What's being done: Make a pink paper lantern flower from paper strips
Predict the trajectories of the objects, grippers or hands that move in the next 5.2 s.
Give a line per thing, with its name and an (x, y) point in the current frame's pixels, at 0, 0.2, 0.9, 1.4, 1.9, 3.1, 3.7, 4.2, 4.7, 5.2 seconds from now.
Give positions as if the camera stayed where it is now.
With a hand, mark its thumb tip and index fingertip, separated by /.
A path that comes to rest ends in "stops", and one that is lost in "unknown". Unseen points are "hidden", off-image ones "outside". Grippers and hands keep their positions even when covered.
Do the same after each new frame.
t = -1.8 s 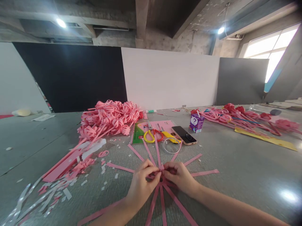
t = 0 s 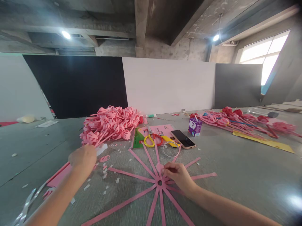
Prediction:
small pink paper disc: (160, 168) (160, 168) (161, 175) (161, 181) (160, 180) (164, 182) stops
right hand: (163, 170)/(163, 175) (162, 170)/(163, 175) (167, 176)/(164, 177) (169, 186)/(171, 188) (168, 188)/(168, 189) (175, 163)/(169, 163) stops

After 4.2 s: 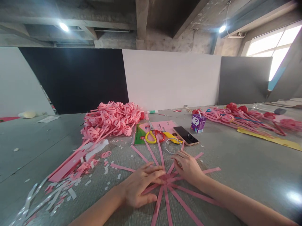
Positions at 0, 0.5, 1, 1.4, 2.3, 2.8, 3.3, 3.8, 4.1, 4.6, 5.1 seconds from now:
left hand: (158, 204)/(169, 174) (154, 201)/(170, 185) (154, 195)/(165, 180) (158, 201)/(168, 173) (160, 209)/(172, 180) (159, 210)/(172, 184) (156, 197)/(166, 174) (154, 202)/(171, 182) (156, 183)/(166, 168) (146, 156)/(152, 151) (147, 157)/(154, 151)
right hand: (176, 161)/(170, 160) (176, 160)/(170, 160) (176, 161)/(171, 162) (176, 161)/(170, 162) (176, 161)/(170, 162) (175, 162)/(170, 162) (176, 161)/(170, 162) (176, 161)/(171, 163) (175, 160)/(170, 161) (169, 206)/(170, 212) (165, 220)/(169, 220)

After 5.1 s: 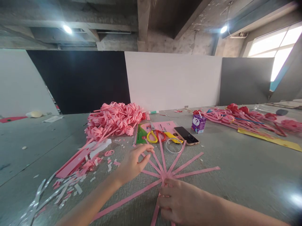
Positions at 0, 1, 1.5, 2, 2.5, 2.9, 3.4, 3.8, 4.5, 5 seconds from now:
pink paper strip starburst: (165, 177) (164, 176) (167, 174) (169, 176) (168, 175) (167, 175) (167, 174) (153, 155) (155, 158) (155, 134)
left hand: (150, 154)/(155, 149) (165, 188)/(165, 174) (165, 180)/(168, 180) (163, 177)/(167, 182) (161, 174)/(165, 179) (161, 172)/(164, 177) (158, 170)/(163, 174) (148, 150)/(150, 156) (150, 150)/(146, 159) (140, 125)/(144, 126)
right hand: (166, 213)/(170, 213) (171, 183)/(164, 173) (171, 175)/(163, 171) (178, 161)/(170, 156) (191, 144)/(183, 143) (188, 147)/(179, 140) (187, 147)/(177, 138) (186, 147)/(177, 140) (185, 149)/(174, 142) (184, 130)/(178, 125)

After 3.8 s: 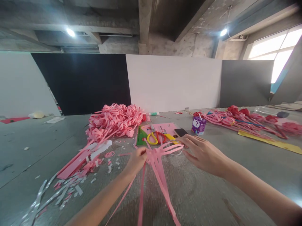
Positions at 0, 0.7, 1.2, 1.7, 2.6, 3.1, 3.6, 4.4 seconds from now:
pink paper strip starburst: (153, 157) (155, 160) (155, 136) (167, 149) (164, 150) (162, 152) (164, 152) (167, 154)
left hand: (149, 152)/(150, 158) (151, 152)/(146, 161) (140, 127)/(144, 128) (156, 139)/(159, 138) (155, 136)/(158, 139) (156, 135)/(158, 139) unknown
right hand: (186, 150)/(176, 142) (184, 151)/(174, 144) (184, 133)/(178, 127) (178, 126)/(175, 126) (172, 151)/(163, 138) (167, 147)/(159, 138) (168, 139)/(162, 139) (167, 139)/(165, 141)

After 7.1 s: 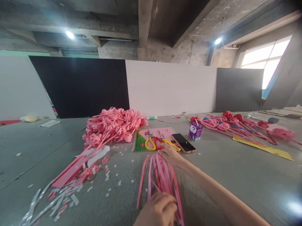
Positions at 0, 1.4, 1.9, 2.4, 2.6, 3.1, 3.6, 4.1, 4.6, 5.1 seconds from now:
pink paper strip starburst: (160, 171) (161, 172) (160, 171) (159, 168) (159, 168) (159, 167) (158, 163) (160, 164) (158, 161) (159, 161)
right hand: (159, 151)/(158, 155) (159, 153)/(158, 153) (162, 144)/(159, 148) (168, 139)/(166, 138) (174, 132)/(170, 131) (167, 180)/(158, 176) (163, 174)/(157, 177) (156, 185)/(160, 191) (157, 182)/(159, 187) (157, 183)/(159, 187)

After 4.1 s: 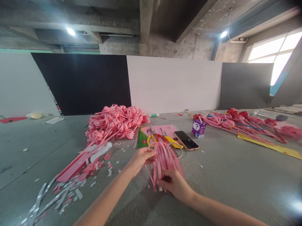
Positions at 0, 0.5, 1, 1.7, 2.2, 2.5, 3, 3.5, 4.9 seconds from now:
small pink paper ring: (107, 157) (109, 157) (110, 157) (136, 175) (165, 196) stops
left hand: (155, 152)/(154, 153) (111, 155)/(111, 156) (113, 150)/(113, 150) (170, 205)/(177, 195) (160, 188)/(161, 179) (159, 183)/(161, 187) (160, 184)/(163, 186) (158, 182)/(162, 185) (159, 182)/(162, 188)
right hand: (158, 182)/(162, 188) (159, 178)/(161, 183) (159, 180)/(161, 184) (166, 168)/(167, 167) (164, 172)/(167, 168) (162, 179)/(163, 172) (162, 178)/(165, 169) (161, 179)/(164, 170) (161, 180)/(169, 175)

